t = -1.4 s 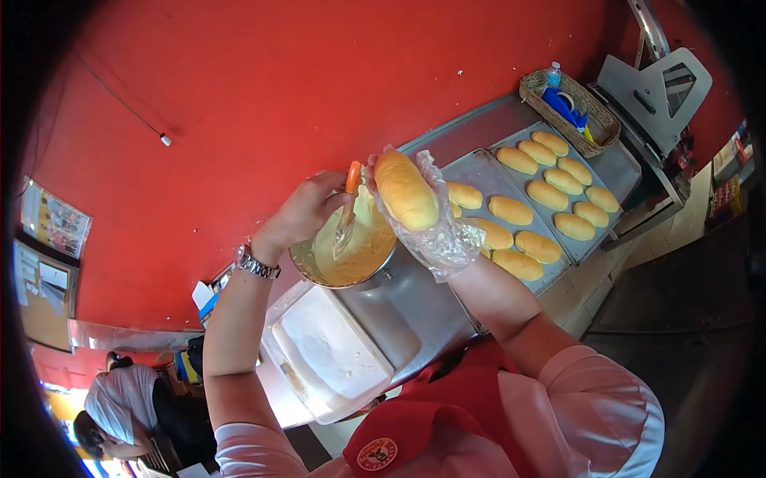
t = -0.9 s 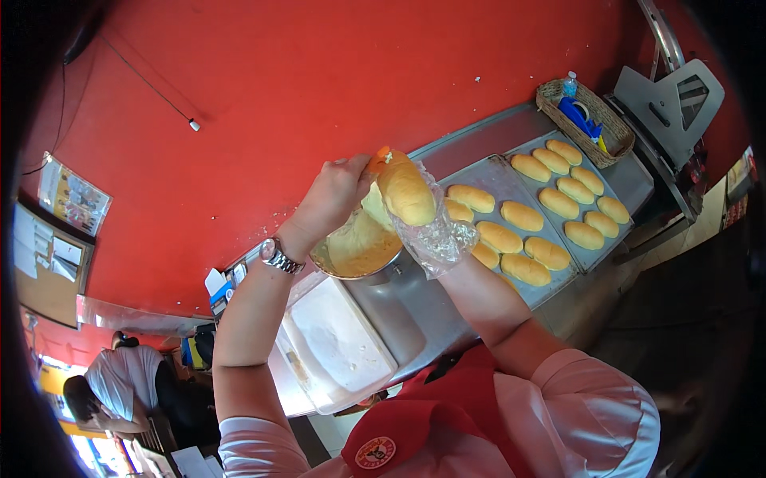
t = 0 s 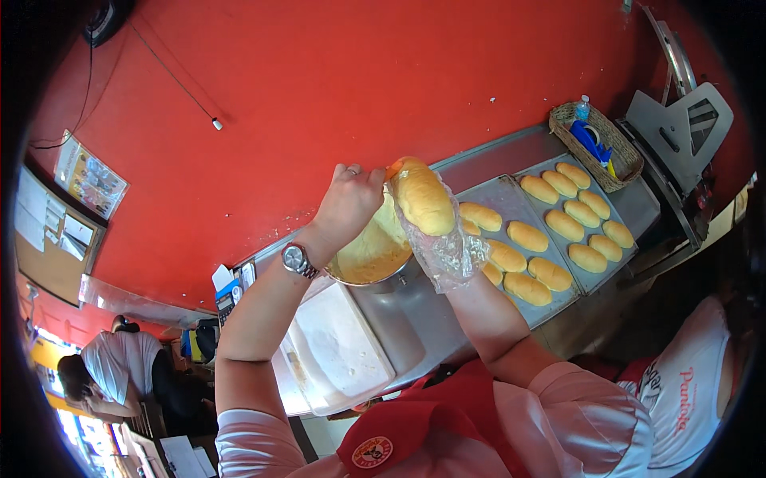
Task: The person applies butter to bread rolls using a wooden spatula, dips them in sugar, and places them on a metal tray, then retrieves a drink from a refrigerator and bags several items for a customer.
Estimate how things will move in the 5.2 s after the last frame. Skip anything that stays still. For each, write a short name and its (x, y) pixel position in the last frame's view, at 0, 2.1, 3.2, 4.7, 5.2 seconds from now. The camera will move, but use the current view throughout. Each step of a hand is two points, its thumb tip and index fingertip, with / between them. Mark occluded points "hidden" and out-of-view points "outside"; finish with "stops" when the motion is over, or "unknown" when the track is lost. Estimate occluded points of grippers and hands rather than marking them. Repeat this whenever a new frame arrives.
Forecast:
oblong bread roll: (423, 197) (428, 241) (488, 245) (436, 254) (439, 250)
wooden spatula with orange handle: (391, 176) (447, 318) (376, 244) (355, 218) (363, 243)
left hand: (376, 191)/(377, 176) (399, 260)/(394, 251) (378, 254)/(373, 245) (358, 199)/(356, 214) (351, 234)/(355, 250)
right hand: (396, 193)/(406, 175) (453, 201)/(411, 198) (515, 210)/(476, 201) (472, 210)/(417, 205) (470, 212)/(418, 199)

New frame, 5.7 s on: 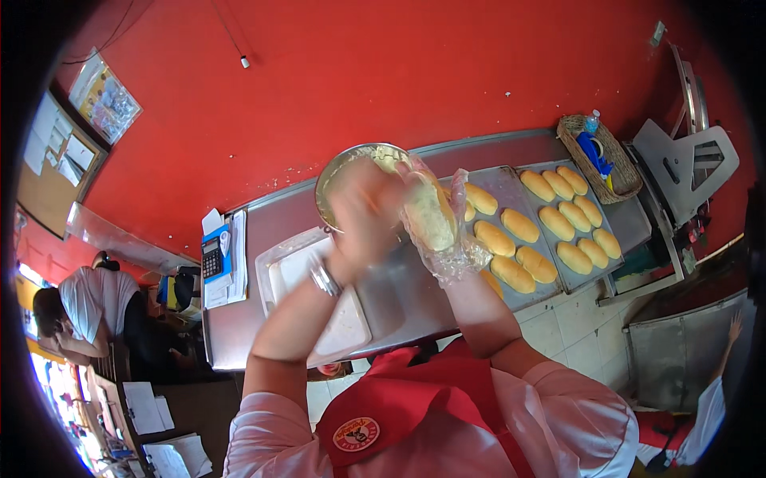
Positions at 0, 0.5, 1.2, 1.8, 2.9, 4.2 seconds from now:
oblong bread roll: (429, 212) (429, 221) (410, 220) (365, 238) (315, 263) (304, 269)
wooden spatula with orange handle: (389, 201) (426, 181) (379, 149) (316, 167) (355, 317) (330, 324)
left hand: (395, 190)/(390, 201) (430, 170)/(420, 175) (403, 143)/(391, 157) (289, 128)/(291, 147) (330, 302)/(319, 302) (322, 324)/(313, 332)
right hand: (467, 173)/(416, 160) (460, 176)/(408, 169) (439, 176)/(394, 175) (372, 210)/(348, 210) (305, 263)/(293, 250) (308, 228)/(270, 240)

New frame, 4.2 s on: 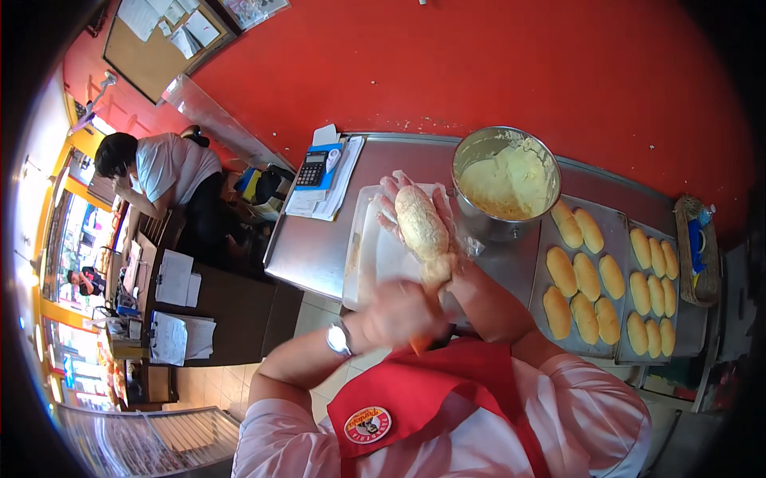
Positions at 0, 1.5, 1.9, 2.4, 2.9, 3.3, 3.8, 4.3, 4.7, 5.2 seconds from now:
oblong bread roll: (420, 222) (407, 218) (450, 214) (613, 258) (578, 220) (478, 202) (374, 237) (339, 252) (339, 241) (322, 238)
wooden spatula with orange handle: (431, 289) (432, 280) (423, 205) (519, 178) (509, 135) (450, 226) (341, 196) (284, 201) (310, 287) (301, 268)
left hand: (424, 286)/(410, 289) (428, 282)/(429, 283) (391, 184)/(384, 190) (521, 189)/(515, 176) (512, 105)/(502, 114) (449, 194)/(434, 204) (326, 173)/(324, 186) (272, 188)/(274, 199) (298, 269)/(294, 273) (302, 255)/(300, 253)
right hand: (443, 186)/(399, 179) (440, 171)/(386, 172) (488, 176)/(433, 168) (642, 244)/(612, 217) (617, 203)/(583, 182) (523, 166)/(467, 150) (407, 188)/(344, 190) (367, 206)/(315, 215) (358, 205)/(320, 203) (356, 199)/(308, 209)

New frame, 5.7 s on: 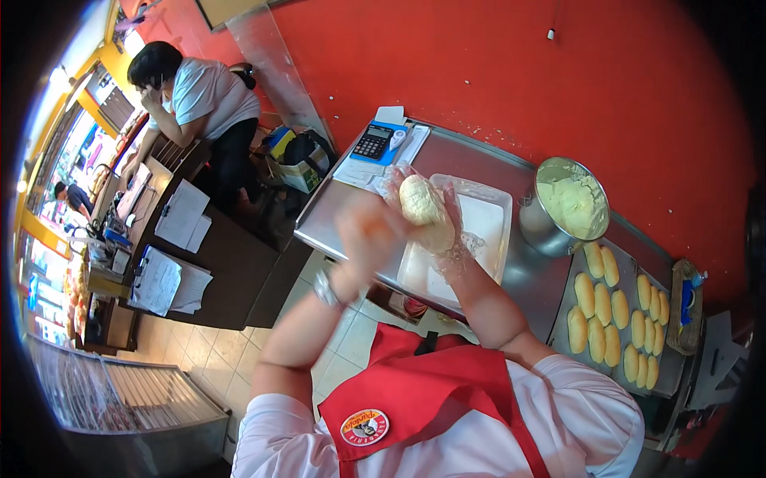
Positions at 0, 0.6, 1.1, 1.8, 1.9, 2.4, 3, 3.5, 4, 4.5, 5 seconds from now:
oblong bread roll: (424, 209) (433, 205) (434, 197) (423, 208) (428, 227) (469, 222) (434, 241) (428, 236) (435, 228) (442, 239) (463, 236)
wooden spatula with orange handle: (407, 229) (350, 169) (389, 204) (444, 243) (395, 156) (378, 181) (269, 293) (265, 298) (262, 297) (250, 315) (288, 268)
left hand: (383, 205)/(379, 210) (319, 155)/(327, 171) (384, 196)/(376, 211) (441, 230)/(442, 221) (388, 129)/(388, 136) (374, 176)/(373, 188) (248, 282)/(255, 295) (244, 286)/(251, 301) (249, 289)/(247, 301) (233, 303)/(235, 314) (265, 253)/(267, 267)
right hand: (455, 179)/(404, 168) (460, 178)/(419, 162) (465, 173)/(424, 159) (463, 177)/(413, 172) (462, 178)/(410, 176) (494, 187)/(458, 181) (432, 241)/(439, 218) (434, 240)/(438, 216) (437, 228)/(433, 221) (456, 227)/(451, 230) (475, 237)/(468, 231)

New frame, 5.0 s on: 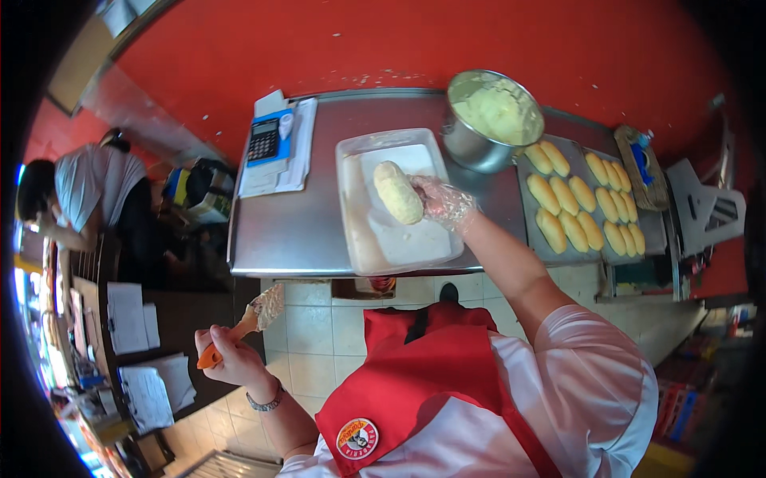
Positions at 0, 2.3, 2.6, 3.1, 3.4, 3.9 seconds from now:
oblong bread roll: (397, 192) (571, 150) stops
wooden spatula with orange handle: (243, 326) (484, 184) (511, 183) (501, 192) (519, 204) (449, 351)
left hand: (212, 325)/(223, 338) (457, 178)/(441, 186) (489, 172)/(478, 198) (483, 190)/(473, 206) (511, 193)/(505, 204) (436, 333)/(433, 351)
right hand: (410, 188)/(400, 185) (565, 120)/(564, 131) (560, 116)/(556, 130) (569, 122)/(560, 124) (573, 128)/(563, 121) (558, 174)/(545, 171)

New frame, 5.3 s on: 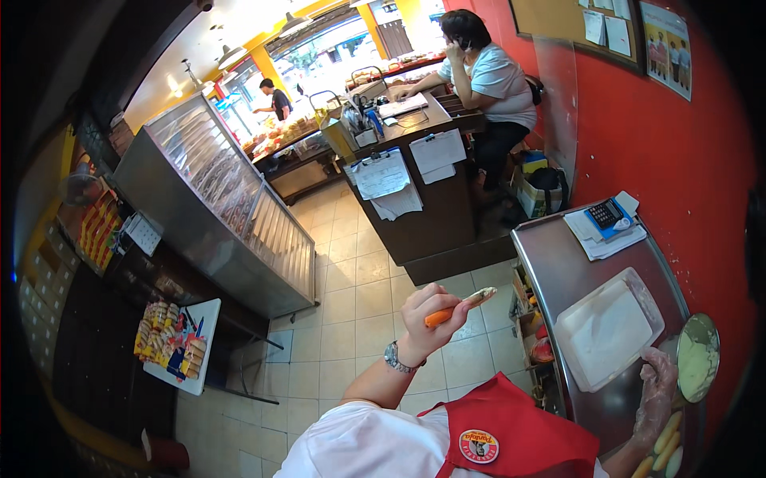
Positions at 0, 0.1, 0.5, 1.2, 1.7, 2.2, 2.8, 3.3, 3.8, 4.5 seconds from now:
wooden spatula with orange handle: (461, 307) (466, 304) (522, 291) (703, 350) (698, 375) hidden hidden hidden hidden hidden
left hand: (466, 300)/(457, 303) (472, 298)/(462, 301) (528, 286)/(517, 286) (698, 357)/(697, 350) (687, 340)/(703, 309) (383, 395)/(368, 383) (305, 351)/(305, 351) (284, 273)/(286, 278) (302, 181)/(303, 184) (266, 185)/(270, 187)
right hand: (647, 366)/(649, 357) (647, 369)/(648, 362) (658, 391)/(661, 380) unknown

